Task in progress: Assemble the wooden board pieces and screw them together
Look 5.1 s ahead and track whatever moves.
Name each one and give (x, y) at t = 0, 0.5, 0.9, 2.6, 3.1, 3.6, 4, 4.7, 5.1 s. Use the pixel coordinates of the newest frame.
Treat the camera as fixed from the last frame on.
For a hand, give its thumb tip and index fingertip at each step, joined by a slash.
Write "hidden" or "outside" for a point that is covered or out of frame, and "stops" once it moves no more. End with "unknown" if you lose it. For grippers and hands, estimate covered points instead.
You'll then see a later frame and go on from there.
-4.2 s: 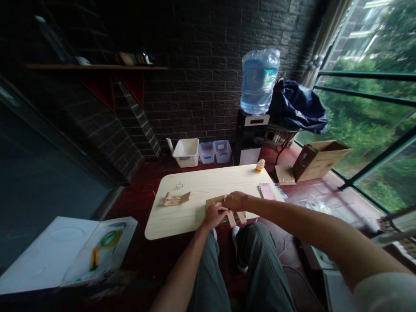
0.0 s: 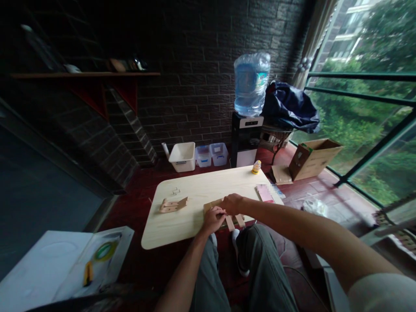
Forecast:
left hand: (224, 215)/(226, 214) (225, 216)/(225, 215) (224, 216)/(226, 215) (225, 216)/(226, 213) (226, 225)/(228, 215) (224, 225)/(229, 217) (226, 229)/(229, 217) (224, 226)/(227, 215) (225, 225)/(228, 215)
right hand: (226, 212)/(225, 211) (227, 212)/(224, 211) (227, 214)/(224, 211) (228, 212)/(226, 211) (228, 215)/(224, 209) (231, 213)/(227, 209) (229, 213)/(223, 205) (231, 213)/(228, 202) (231, 213)/(229, 201)

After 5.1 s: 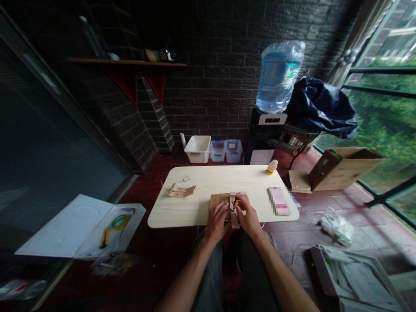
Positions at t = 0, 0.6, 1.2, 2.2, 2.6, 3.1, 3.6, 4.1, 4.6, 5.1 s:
left hand: (230, 219)/(234, 210) (228, 219)/(233, 210) (228, 218)/(233, 209) (228, 220)/(232, 211) (229, 218)/(231, 209) (229, 220)/(233, 210) (229, 218)/(233, 209) (229, 219)/(232, 210) (231, 222)/(229, 207) (237, 232)/(232, 208)

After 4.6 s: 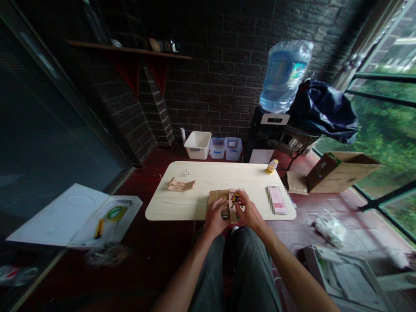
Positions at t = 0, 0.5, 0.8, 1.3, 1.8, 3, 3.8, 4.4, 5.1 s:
left hand: (230, 217)/(229, 203) (236, 228)/(232, 204) (236, 225)/(232, 205) (236, 225)/(233, 206) (231, 217)/(233, 207) (234, 221)/(234, 208) stops

